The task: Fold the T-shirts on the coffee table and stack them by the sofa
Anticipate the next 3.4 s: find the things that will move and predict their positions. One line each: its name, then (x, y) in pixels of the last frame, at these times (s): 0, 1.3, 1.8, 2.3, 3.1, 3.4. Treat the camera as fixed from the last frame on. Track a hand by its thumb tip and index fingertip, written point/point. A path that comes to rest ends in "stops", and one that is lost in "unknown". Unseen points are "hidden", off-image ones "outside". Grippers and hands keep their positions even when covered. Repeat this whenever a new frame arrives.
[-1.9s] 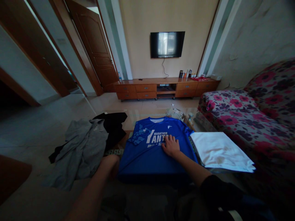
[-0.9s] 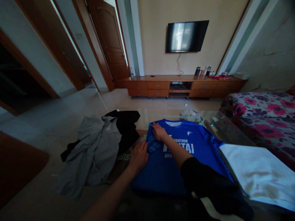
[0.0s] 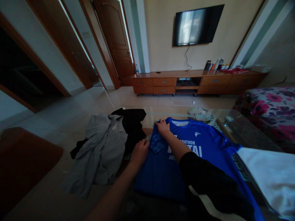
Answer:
right hand: (159, 125)/(155, 123) (154, 123)/(155, 121) (155, 124)/(158, 123) (161, 137)/(159, 133) (155, 140)/(153, 137) (152, 132)/(151, 126)

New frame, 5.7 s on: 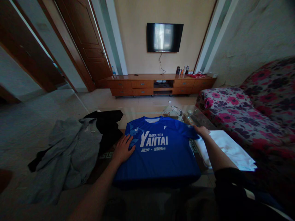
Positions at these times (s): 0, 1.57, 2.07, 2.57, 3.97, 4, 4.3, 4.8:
left hand: (134, 146)/(133, 137) (134, 146)/(132, 137) (134, 146)/(132, 137) (134, 146)/(133, 137) (135, 130)/(132, 124) (135, 130)/(132, 124) (135, 130)/(132, 125) (133, 131)/(133, 127)
right hand: (193, 125)/(200, 128) (177, 140)/(174, 135) (189, 142)/(185, 140) (183, 134)/(182, 132) (167, 126)/(172, 120) (166, 126)/(172, 121) (169, 126)/(173, 121) (172, 129)/(171, 127)

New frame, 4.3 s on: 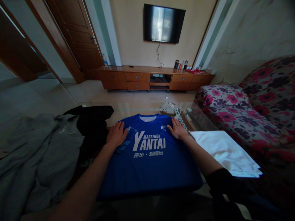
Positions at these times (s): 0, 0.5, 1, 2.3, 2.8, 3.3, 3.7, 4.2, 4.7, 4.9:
blue marathon T-shirt: (149, 153) (149, 155) (149, 155) (149, 171) (152, 179) (154, 196) (152, 190) (153, 180) (152, 172) (152, 168)
left hand: (127, 130)/(124, 123) (125, 132)/(125, 127) (127, 143)/(126, 133) outside/(98, 220) outside outside/(93, 217) outside/(99, 179) (85, 199)/(91, 178) (98, 199)/(99, 162) (101, 187)/(96, 161)
right hand: (168, 126)/(172, 120) (171, 131)/(169, 128) (172, 142)/(175, 131) outside/(200, 205) outside/(205, 209) (215, 196)/(202, 187) outside/(196, 170) (219, 177)/(213, 163) (198, 181)/(197, 149) (197, 179)/(194, 150)

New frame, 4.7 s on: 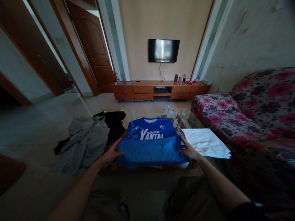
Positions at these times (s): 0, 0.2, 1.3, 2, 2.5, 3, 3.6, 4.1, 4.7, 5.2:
blue marathon T-shirt: (151, 145) (151, 145) (150, 138) (151, 138) (150, 143) (151, 150) (151, 144) (151, 143) (151, 143) (151, 138)
left hand: (123, 152)/(121, 139) (123, 151)/(118, 141) (121, 147)/(122, 142) (119, 144)/(120, 142) (102, 151)/(104, 151) (95, 172)/(99, 168) (123, 135)/(123, 136) (126, 135)/(124, 134) (136, 143)/(134, 136) (137, 136)/(136, 130)
right hand: (179, 152)/(180, 134) (180, 153)/(179, 135) (184, 145)/(183, 139) (185, 140)/(184, 142) (201, 151)/(199, 151) (210, 169)/(205, 161) (181, 131)/(184, 131) (180, 133)/(181, 132) (168, 140)/(170, 134) (165, 134)/(168, 129)

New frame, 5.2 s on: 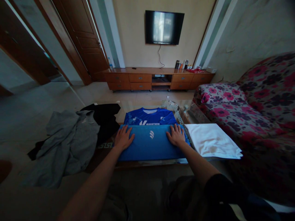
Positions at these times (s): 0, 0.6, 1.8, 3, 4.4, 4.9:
left hand: (134, 134)/(132, 128) (140, 132)/(137, 125) (146, 146)/(148, 137) (130, 150)/(125, 139) (130, 136)/(127, 128) (130, 135)/(127, 128)
right hand: (167, 132)/(170, 126) (155, 130)/(158, 124) (148, 146)/(148, 136) (175, 144)/(178, 136) (172, 133)/(176, 126) (172, 131)/(177, 125)

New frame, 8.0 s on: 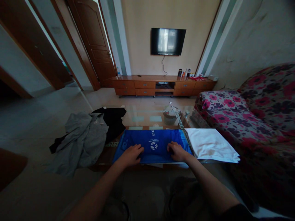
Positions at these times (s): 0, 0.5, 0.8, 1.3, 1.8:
left hand: (139, 157)/(142, 154) (140, 160)/(143, 158) (142, 161)/(142, 160) (138, 146)/(139, 139) (135, 138)/(132, 131)
right hand: (175, 156)/(170, 152) (172, 159)/(168, 156) (167, 160)/(168, 159) (169, 148)/(171, 139) (170, 137)/(175, 131)

